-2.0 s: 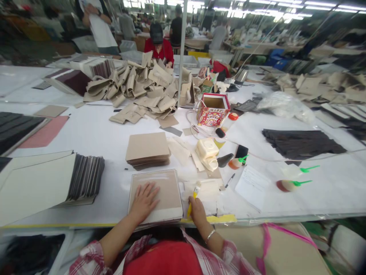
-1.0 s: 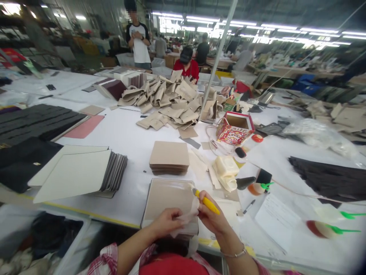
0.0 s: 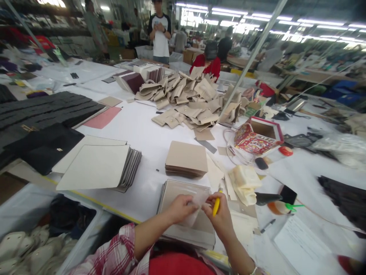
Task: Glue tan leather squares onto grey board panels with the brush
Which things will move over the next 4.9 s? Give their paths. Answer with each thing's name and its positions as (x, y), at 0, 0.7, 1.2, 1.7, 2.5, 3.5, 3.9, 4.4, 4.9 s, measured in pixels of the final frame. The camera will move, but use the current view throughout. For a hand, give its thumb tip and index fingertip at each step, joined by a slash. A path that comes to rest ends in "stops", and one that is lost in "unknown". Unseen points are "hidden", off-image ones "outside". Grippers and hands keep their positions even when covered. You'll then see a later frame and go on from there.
yellow-handled glue brush: (217, 202) (214, 196) (212, 195) (213, 194) (206, 204) (223, 216) (237, 218) (232, 225) (234, 257)
translucent white strip: (196, 206) (189, 187) (189, 187) (190, 187) (189, 188) hidden hidden hidden hidden
grey board panel: (96, 167) (96, 167) (96, 167) (96, 167) (96, 167) (189, 212) stops
left hand: (200, 206)/(200, 208) (172, 186)/(169, 189) (173, 183)/(169, 187) (173, 183)/(169, 187) (143, 191)/(140, 178) (206, 252)/(205, 242) (199, 250)/(200, 233) (198, 245)/(196, 230) (206, 251)/(209, 241)
right hand: (203, 203)/(212, 198) (207, 192)/(210, 193) (208, 192)/(209, 191) (208, 192)/(209, 190) (201, 203)/(201, 192) (217, 214)/(219, 212) (228, 215)/(230, 213) (221, 224)/(225, 223) (227, 260)/(227, 253)

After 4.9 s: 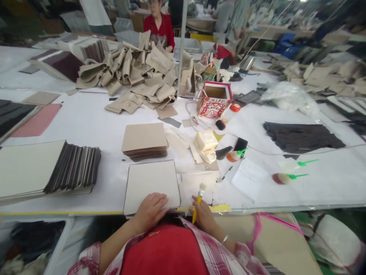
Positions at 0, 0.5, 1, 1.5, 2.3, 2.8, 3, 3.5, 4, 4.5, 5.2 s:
yellow-handled glue brush: (198, 204) (193, 190) (199, 154) (150, 130) (145, 117) (162, 140) (166, 153) (126, 128) (166, 117) (169, 118) (184, 174)
tan leather square: (145, 137) (145, 137) (145, 137) (145, 137) (145, 137) (145, 137) (145, 137) (145, 137) (145, 137) (143, 135) (151, 171)
left hand: (165, 209)/(168, 201) (171, 207)/(174, 200) (155, 210)/(156, 192) (153, 191)/(154, 173) (154, 157)/(150, 141) (155, 158)/(152, 142) (155, 155)/(152, 143) (150, 146)/(152, 141) (151, 145)/(148, 139) (145, 142)/(148, 142) (118, 183)/(123, 178)
right hand: (193, 209)/(193, 204) (194, 192)/(190, 191) (193, 153)/(194, 148) (143, 128)/(147, 131) (142, 114)/(144, 119) (161, 141)/(157, 139) (164, 153)/(159, 151) (123, 126)/(126, 129) (161, 113)/(162, 118) (167, 117)/(167, 116) (176, 173)/(179, 173)

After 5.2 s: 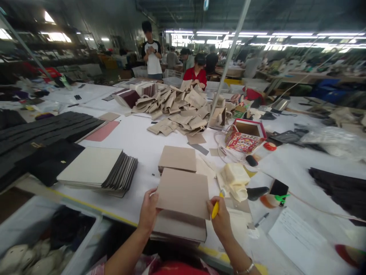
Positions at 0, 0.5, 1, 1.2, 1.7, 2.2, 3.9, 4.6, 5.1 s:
yellow-handled glue brush: (217, 205) (208, 214) (208, 208) (205, 209) (206, 208) (205, 205) hidden (225, 222) (215, 230)
grey board panel: (180, 227) (180, 227) (180, 227) (180, 227) (180, 227) (180, 227) (180, 227) (180, 227) (190, 230)
tan leather square: (184, 192) (178, 205) (179, 203) (177, 203) (177, 202) (178, 203) stops
left hand: (159, 196)/(161, 193) (157, 201)/(157, 202) (156, 201)/(156, 201) (158, 201)/(156, 202) (158, 201)/(156, 201) (155, 201)/(156, 200) (179, 210)/(177, 192) (186, 227)/(187, 209) (186, 223)/(189, 219)
right hand: (209, 202)/(211, 203) (202, 212)/(203, 212) (200, 209)/(201, 211) (203, 213)/(201, 212) (203, 211)/(201, 209) (203, 211)/(200, 207) unknown

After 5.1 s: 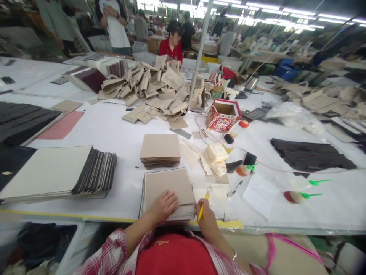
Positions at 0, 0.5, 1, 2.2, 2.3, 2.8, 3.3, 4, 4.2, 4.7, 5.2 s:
yellow-handled glue brush: (203, 207) (194, 191) (194, 187) (180, 183) (182, 182) (158, 174) (194, 177) (224, 199) (216, 202) (211, 198) (188, 185)
translucent white strip: hidden hidden hidden hidden hidden hidden hidden (208, 200) (208, 200) (197, 202) (170, 193)
left hand: (176, 207)/(178, 203) (176, 208)/(179, 201) (177, 205)/(179, 197) (175, 208)/(180, 199) (173, 212)/(179, 203) (168, 220)/(175, 205) (171, 222)/(177, 208) (175, 214)/(180, 204) (175, 215)/(180, 204) (189, 207)/(181, 182) (163, 193)/(164, 197)
right hand: (198, 206)/(198, 204) (188, 189)/(189, 188) (189, 187)/(189, 185) (180, 185)/(176, 182) (180, 186)/(177, 182) (157, 169)/(157, 173) (188, 175)/(186, 175) (219, 196)/(217, 190) (216, 201)/(215, 198) (205, 199)/(205, 199) (183, 190)/(186, 186)

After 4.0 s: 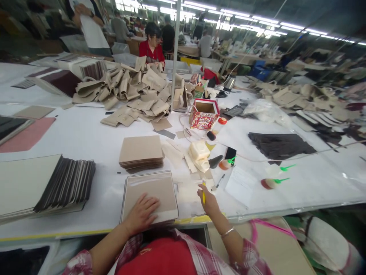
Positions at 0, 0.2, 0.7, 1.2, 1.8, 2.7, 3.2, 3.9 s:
yellow-handled glue brush: (204, 193) (199, 197) (188, 194) (165, 184) (169, 175) (168, 173) (167, 173) (164, 182)
translucent white strip: (190, 197) (190, 197) (175, 199) (148, 195) (149, 177) stops
left hand: (155, 216)/(160, 205) (155, 216)/(161, 204) (167, 205)/(160, 181) (140, 195)/(142, 199) (130, 179)/(128, 184) (130, 179)/(128, 184) (129, 179)/(127, 183) (139, 195)/(134, 179)
right hand: (199, 191)/(198, 186) (198, 196)/(197, 193) (182, 196)/(183, 196) (160, 189)/(163, 186) (163, 175)/(166, 173) (164, 174)/(164, 173) (165, 174)/(166, 171) (166, 184)/(159, 176)

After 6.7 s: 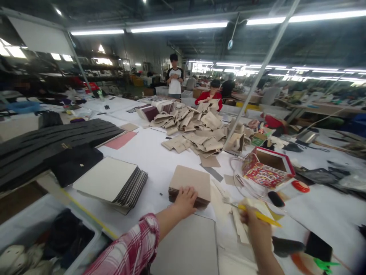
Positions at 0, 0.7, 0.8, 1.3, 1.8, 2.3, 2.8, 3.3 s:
yellow-handled glue brush: (252, 212) (200, 167) (211, 170) (231, 208) (233, 223) (235, 270) (227, 264) (226, 260)
tan leather square: (190, 182) (190, 182) (190, 182) (190, 185) (196, 189) (189, 246) (186, 244) (185, 241)
left hand: (199, 209)/(198, 192) (198, 209)/(197, 193) (197, 205)/(197, 192) (195, 199)/(195, 193) (191, 202)/(188, 195) (168, 251)/(167, 241) (160, 236)/(157, 245) (161, 237)/(158, 246)
right hand: (234, 198)/(232, 203) (198, 165)/(198, 169) (208, 168)/(207, 172) (228, 202)/(226, 204) (223, 218)/(227, 218) (223, 264)/(228, 263) (215, 258)/(221, 258) (215, 253)/(222, 255)

